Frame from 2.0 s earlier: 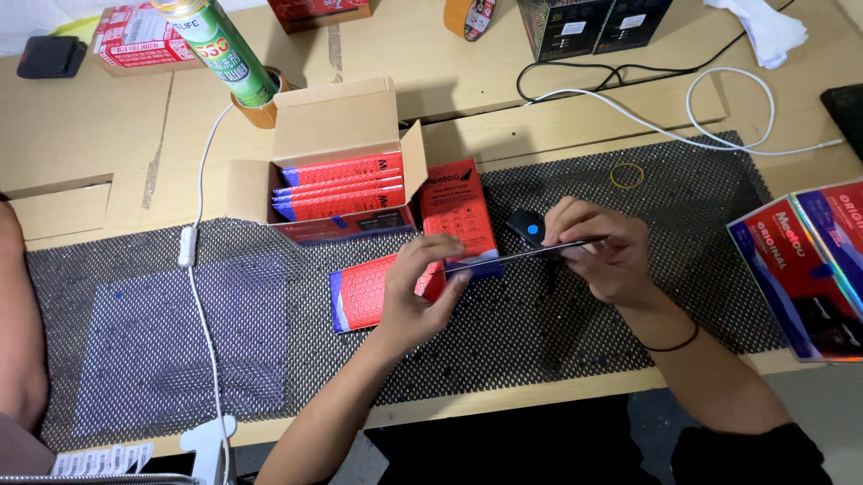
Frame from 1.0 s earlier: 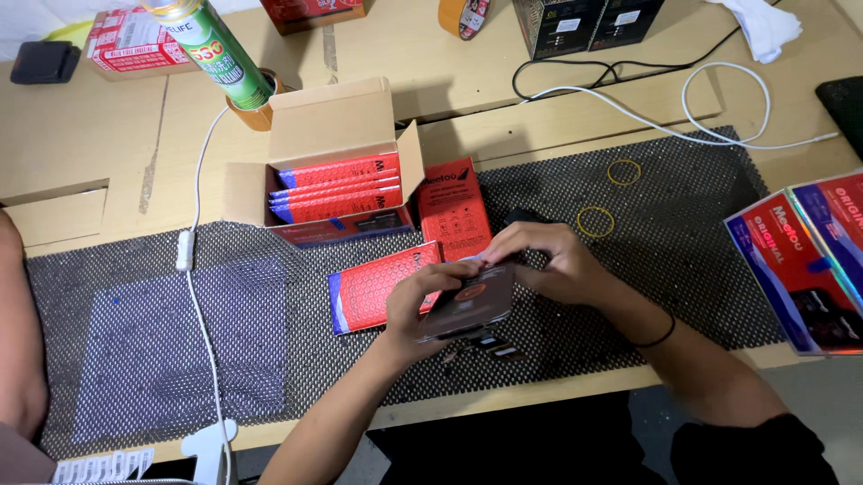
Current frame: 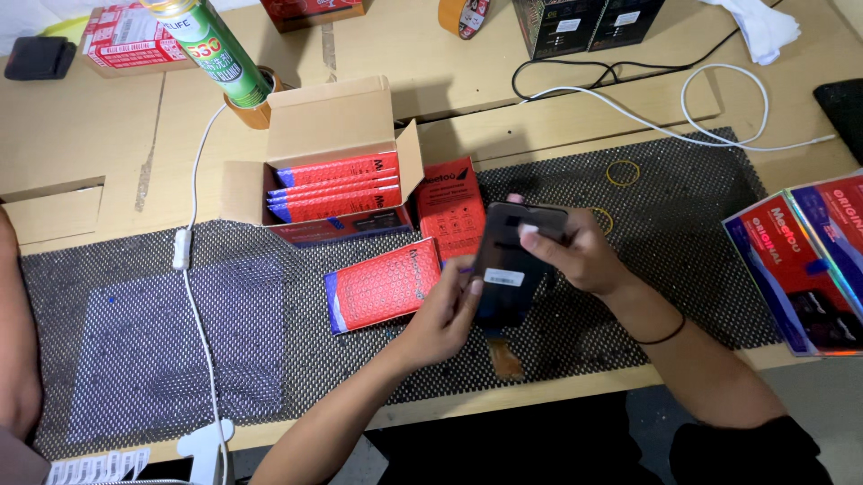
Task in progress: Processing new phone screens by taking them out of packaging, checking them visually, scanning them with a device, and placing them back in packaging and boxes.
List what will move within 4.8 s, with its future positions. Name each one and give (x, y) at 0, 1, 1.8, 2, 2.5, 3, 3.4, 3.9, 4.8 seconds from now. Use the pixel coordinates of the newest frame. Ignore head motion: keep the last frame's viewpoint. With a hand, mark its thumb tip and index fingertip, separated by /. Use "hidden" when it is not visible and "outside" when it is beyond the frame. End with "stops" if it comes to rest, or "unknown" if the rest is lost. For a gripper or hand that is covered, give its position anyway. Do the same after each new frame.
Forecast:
phone screen with orange flex cable: (511, 267) (429, 205) (426, 206) (425, 207) (417, 209) (413, 203) (402, 196) (401, 198) (480, 236)
black barcode scanner with blue button: (533, 225) (533, 225) (529, 232) (529, 228) (511, 249) (516, 271) (524, 280) (518, 280) (536, 232)
left hand: (486, 285)/(496, 261) (450, 259)/(399, 204) (447, 256)/(399, 203) (446, 258)/(397, 209) (441, 260)/(392, 218) (426, 250)/(381, 208) (423, 241)/(374, 197) (420, 242)/(371, 199) (464, 281)/(452, 226)
right hand: (527, 238)/(519, 229) (560, 188)/(557, 173) (534, 262)/(536, 232) (537, 248)/(535, 222) (508, 257)/(503, 237) (512, 293)/(518, 271) (513, 305)/(527, 281) (510, 305)/(522, 283) (534, 242)/(537, 226)

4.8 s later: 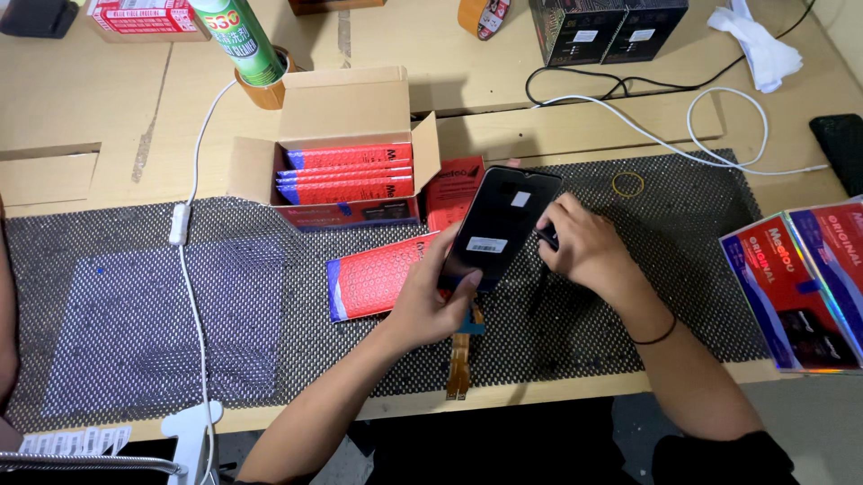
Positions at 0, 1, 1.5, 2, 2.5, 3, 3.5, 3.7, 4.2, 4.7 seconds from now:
phone screen with orange flex cable: (498, 232) (568, 209) (553, 205) (555, 188) (542, 190) (545, 193) (539, 196) stops
red and blue bubble sleeve: (386, 276) (386, 276) (420, 268) (420, 260) (435, 254) stops
black barcode scanner with blue button: (547, 234) hidden hidden (569, 225) stops
left hand: (478, 276)/(471, 220) (470, 285)/(443, 212) (447, 328)/(414, 214) (461, 301)/(433, 224) (492, 290)/(442, 194) (490, 288)/(448, 205) (493, 287)/(446, 201) (493, 284)/(447, 202) (491, 274)/(484, 231) (494, 277)/(492, 249)
right hand: (542, 245)/(546, 229) (596, 189)/(622, 141) (593, 187)/(610, 151) (594, 187)/(628, 151) (578, 197)/(619, 158) (582, 196)/(623, 156) (577, 195)/(614, 154) (574, 195)/(611, 155) (573, 194)/(606, 156) (571, 197)/(603, 158)

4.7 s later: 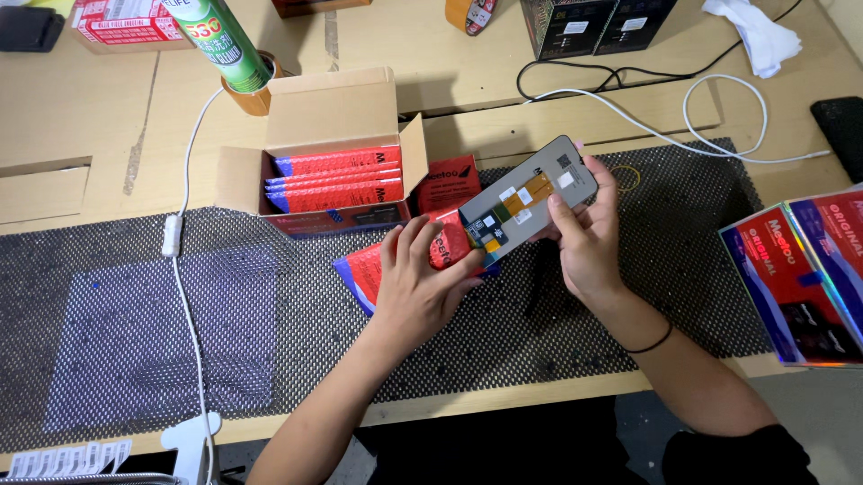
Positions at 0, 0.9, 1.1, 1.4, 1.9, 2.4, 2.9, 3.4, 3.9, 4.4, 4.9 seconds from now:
phone screen with orange flex cable: (526, 201) (488, 222) (477, 222) (486, 222) (483, 232) (478, 236) (504, 217) (498, 220) (499, 228) stops
red and blue bubble sleeve: (409, 264) (409, 269) (405, 268) (411, 268) (414, 269) (413, 266) (439, 258) stops
left hand: (483, 281)/(480, 253) (480, 280)/(467, 227) (474, 274)/(454, 223) (486, 287)/(452, 221) (487, 287)/(442, 222) (483, 286)/(444, 222) (482, 293)/(453, 213) (471, 279)/(439, 209) (462, 279)/(444, 214) (470, 280)/(448, 214) (466, 283)/(453, 217)
right hand: (559, 196)/(590, 155) (514, 242)/(529, 195) (504, 253)/(509, 197) (524, 235)/(523, 196) (506, 252)/(506, 213) (496, 260)/(494, 226) (523, 237)/(527, 204) (516, 243)/(514, 214) (518, 233)/(516, 210) (519, 231)/(508, 215) (526, 225)/(513, 214)

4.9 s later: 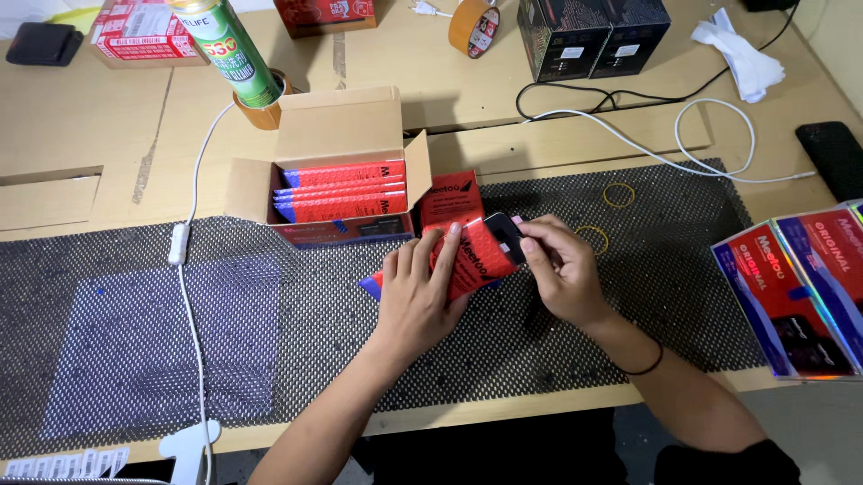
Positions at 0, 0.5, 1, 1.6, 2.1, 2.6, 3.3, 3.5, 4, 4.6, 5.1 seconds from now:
red and blue bubble sleeve: (440, 268) (434, 266) (432, 267) (444, 268) (462, 260) (354, 202) (346, 206) (351, 204) (360, 203) (358, 204) hidden
bunch of red sleeved screens: (340, 190) (340, 190) (340, 190) (340, 190) (340, 190) (340, 190) (340, 190) (340, 190) (371, 178) (362, 182) (360, 196)
left hand: (467, 292)/(456, 227) (460, 286)/(456, 230) (461, 285)/(443, 229) (482, 296)/(448, 228) (433, 258)/(438, 243) (306, 224)/(315, 212) (321, 228)/(327, 205) (343, 224)/(345, 210) (353, 210)/(344, 172) (350, 214)/(338, 174) (347, 210)/(347, 183)
right hand: (525, 236)/(513, 225) (511, 249)/(500, 240) (502, 272)/(492, 251) (496, 277)/(500, 250) (519, 255)/(520, 226) (538, 242)/(536, 215) (526, 250)/(518, 235) (524, 251)/(515, 237) (524, 250)/(514, 241) (518, 252)/(509, 249) (502, 260)/(496, 236)

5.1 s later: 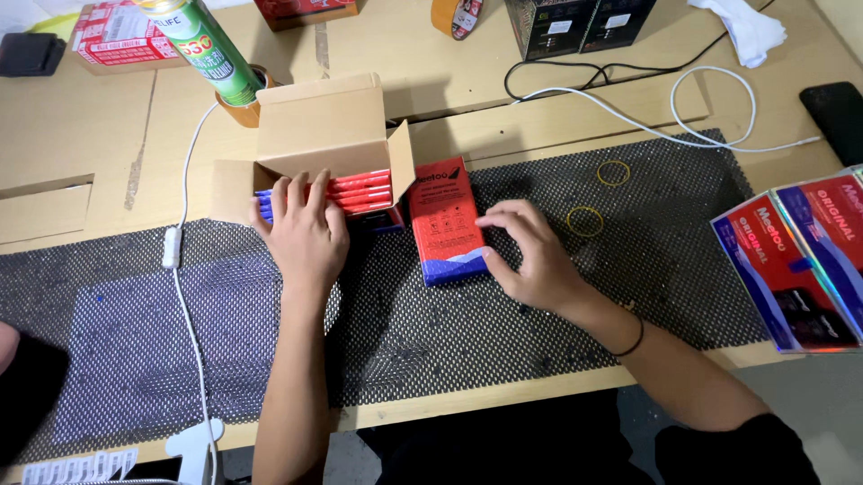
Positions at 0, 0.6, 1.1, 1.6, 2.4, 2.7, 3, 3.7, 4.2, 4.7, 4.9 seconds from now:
red and blue bubble sleeve: (448, 218) (448, 218) (477, 195) (465, 306) (437, 254) (437, 256) (433, 247) (408, 255) (388, 260) stops
black phone screen: hidden hidden hidden hidden hidden hidden (525, 203) (523, 242) (479, 271) (438, 245) (434, 259)
clear printed protective film: hidden hidden hidden hidden hidden hidden (525, 203) (523, 242) (479, 271) (438, 245) (434, 259)
bunch of red sleeved screens: (336, 191) (334, 189) (321, 175) stops
left hand: (328, 205)/(327, 178) (352, 201)/(337, 175) (432, 256)/(441, 232) (483, 358)/(411, 227) (436, 279)/(427, 212) (436, 289)/(436, 217) (443, 280)/(425, 206) (444, 291)/(442, 226) (465, 290)/(467, 278) (433, 258)/(429, 242) (428, 256)/(423, 234)
right hand: (487, 248)/(479, 224) (474, 258)/(482, 226) (511, 232)/(508, 196) (438, 318)/(442, 288) (498, 233)/(482, 237) (489, 255)/(481, 255) (551, 180)/(547, 210) (551, 182)/(547, 187) (497, 240)/(483, 230) (453, 313)/(454, 310) (453, 326)/(462, 326)

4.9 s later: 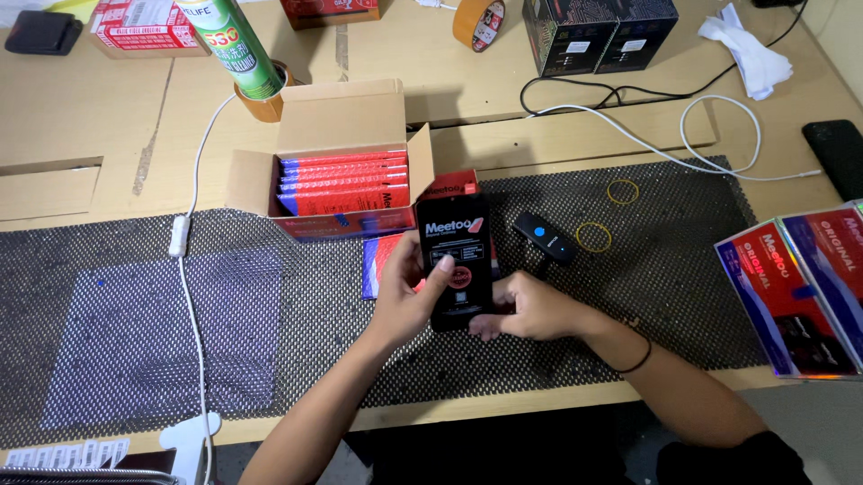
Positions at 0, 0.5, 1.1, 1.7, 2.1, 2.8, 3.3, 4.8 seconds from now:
black phone screen: (454, 263) (445, 302) (435, 299) (449, 249) (471, 214) (483, 201) (471, 204) (472, 215)
clear printed protective film: (454, 263) (445, 302) (435, 299) (446, 256) (441, 255) (440, 281) (498, 329) (501, 338)
left hand: (450, 260)/(445, 237) (437, 248)/(434, 228) (422, 247)/(420, 244) (435, 262)/(424, 269) (419, 282)/(412, 298) (411, 313)/(392, 317) (542, 388)/(532, 406) (553, 414)/(554, 413)
right hand: (468, 331)/(477, 331) (464, 355)/(467, 356) (466, 349)/(475, 358) (473, 309)/(482, 323) (487, 282)/(492, 298) (486, 278)/(497, 286) (480, 281)/(487, 287) (479, 286)/(467, 275)

